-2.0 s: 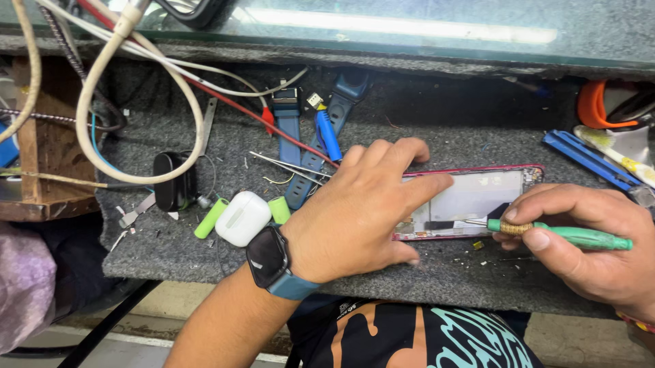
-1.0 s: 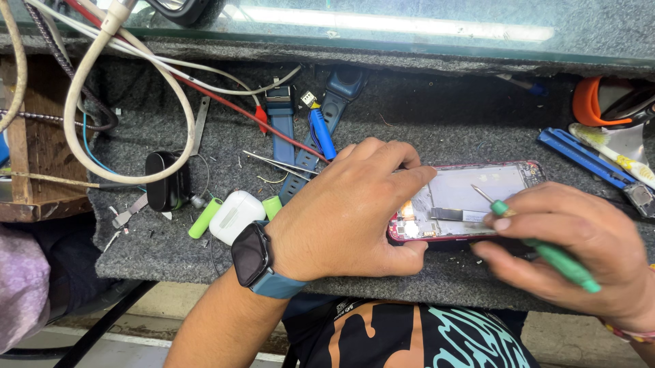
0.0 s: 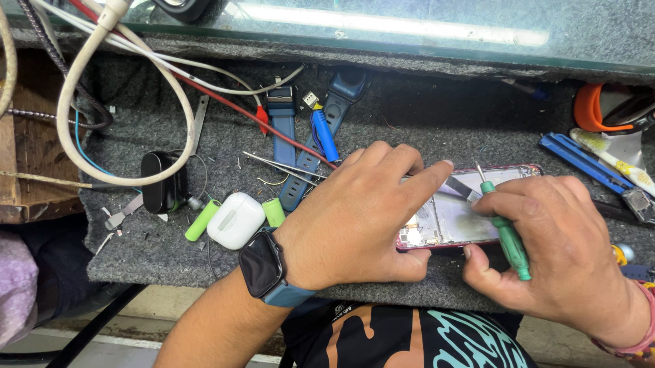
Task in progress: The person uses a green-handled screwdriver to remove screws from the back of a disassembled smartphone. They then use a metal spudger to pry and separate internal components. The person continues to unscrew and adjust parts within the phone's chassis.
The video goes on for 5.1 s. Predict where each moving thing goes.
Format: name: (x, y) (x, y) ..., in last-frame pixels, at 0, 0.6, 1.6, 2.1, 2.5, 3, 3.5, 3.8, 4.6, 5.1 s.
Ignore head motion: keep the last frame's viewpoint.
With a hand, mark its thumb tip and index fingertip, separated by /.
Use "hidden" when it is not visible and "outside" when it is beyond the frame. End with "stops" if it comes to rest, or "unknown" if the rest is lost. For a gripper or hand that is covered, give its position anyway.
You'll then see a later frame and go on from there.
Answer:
green-handled screwdriver: (504, 225) (498, 228) (462, 253) (454, 251) (454, 250) (454, 254) (453, 255) (451, 254) (448, 246) (450, 249)
left hand: (424, 258)/(449, 167) (422, 255)/(451, 161) (382, 222)/(411, 180) (382, 219)/(410, 179) (382, 218)/(410, 181) (386, 221)/(410, 181) (384, 221)/(409, 180) (383, 220)/(407, 181) (379, 220)/(406, 183) (379, 216)/(402, 183)
right hand: (472, 248)/(484, 203) (466, 250)/(477, 204) (432, 260)/(437, 244) (428, 263)/(430, 247) stops

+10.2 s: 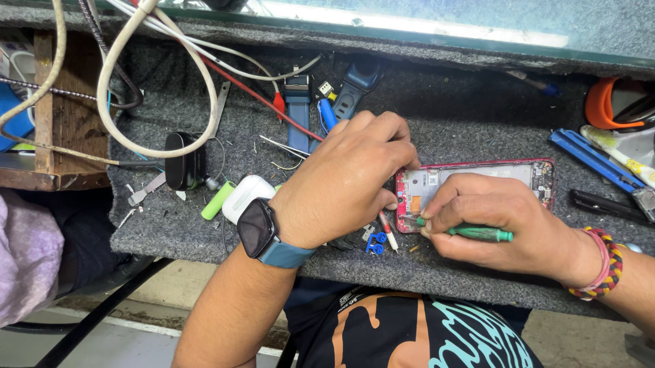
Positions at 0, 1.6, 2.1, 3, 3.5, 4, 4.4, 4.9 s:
green-handled screwdriver: (458, 228) (457, 230) (459, 224) (467, 200) (472, 185) stops
left hand: (389, 199)/(412, 168) (390, 201)/(413, 169) (390, 201)/(415, 168) (384, 192)/(412, 164) (385, 196)/(394, 170) (391, 202)/(389, 173) (390, 200)/(384, 176) (384, 194)/(383, 180)
right hand: (436, 245)/(441, 236) (433, 248)/(435, 235) (436, 238)/(437, 225) (440, 213)/(440, 199) (446, 197)/(454, 183) stops

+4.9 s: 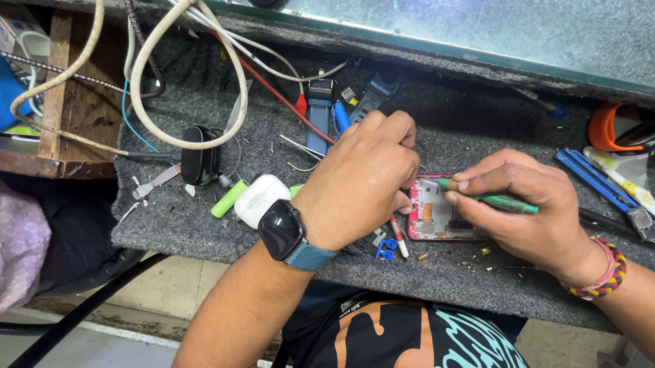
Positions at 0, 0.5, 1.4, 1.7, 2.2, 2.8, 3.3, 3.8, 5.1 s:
green-handled screwdriver: (481, 196) (475, 196) (473, 198) (477, 196) (474, 210) (473, 203) (470, 210) (482, 216) (619, 210)
red smartphone chassis: (484, 209) (486, 210) (481, 208) (482, 208) (482, 208) (482, 209) (482, 210) (482, 209) (502, 201)
left hand: (400, 198)/(402, 185) (403, 199)/(400, 185) (400, 198)/(414, 154) (401, 201)/(415, 151) (404, 205)/(427, 171) (403, 198)/(424, 174) (403, 200)/(424, 176) (404, 201)/(425, 177) (478, 247)/(505, 195)
right hand: (456, 201)/(466, 190) (454, 206)/(458, 191) (449, 203)/(457, 190) (454, 200)/(464, 189) (452, 219)/(458, 205) (449, 210)/(457, 197) (452, 221)/(455, 206) (457, 224)/(467, 217) (573, 205)/(599, 200)

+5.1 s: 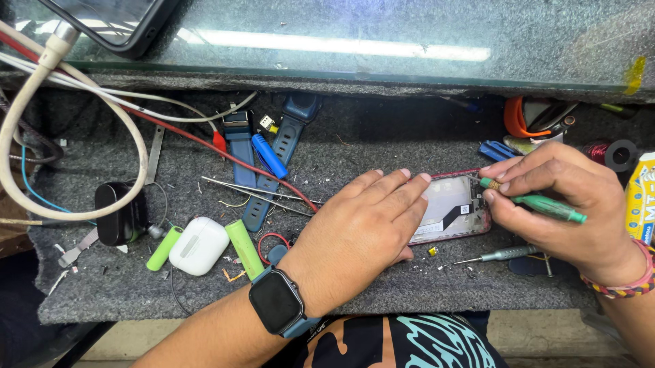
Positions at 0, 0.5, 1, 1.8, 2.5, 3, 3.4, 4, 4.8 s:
green-handled screwdriver: (527, 199) (522, 189) (552, 185) (489, 193) (488, 188) (494, 192) (484, 206) (464, 214) (533, 215)
left hand: (407, 258)/(422, 203) (408, 254)/(418, 215) (407, 255)/(407, 228) (407, 244)/(404, 234) (405, 244)/(401, 237) (406, 245)/(403, 237) (405, 244)/(403, 235) (402, 241)/(407, 230) (399, 242)/(400, 234)
right hand: (489, 200)/(509, 192) (491, 195)/(502, 184) (513, 181)/(528, 173) (454, 180)/(460, 173) (455, 181)/(458, 173) (464, 181)/(460, 172) (462, 191)/(461, 176) (468, 195)/(471, 189) (508, 185)/(514, 179)

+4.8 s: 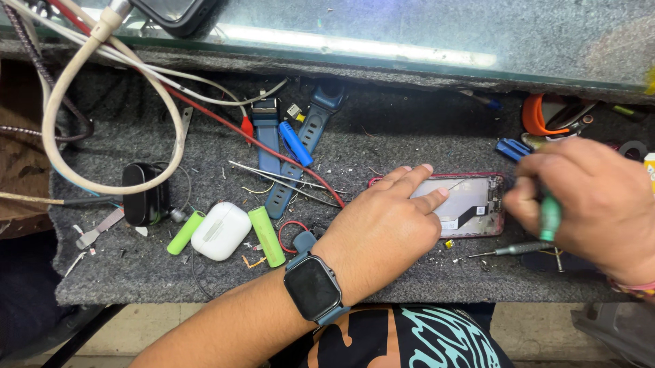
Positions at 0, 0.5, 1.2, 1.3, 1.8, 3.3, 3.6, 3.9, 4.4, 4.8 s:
green-handled screwdriver: (549, 210) (582, 207) (532, 198) (528, 197) (521, 193) (506, 196) (491, 194) (513, 198) (524, 196) (520, 197)
right hand: (525, 181)/(532, 174) (535, 194)/(550, 188) (503, 203)/(517, 192) (498, 204)/(511, 192) (494, 200)/(504, 190) (482, 202)/(493, 190) (478, 206)/(486, 191) (486, 202)/(503, 195) (493, 196)/(508, 196) (487, 201)/(500, 193)

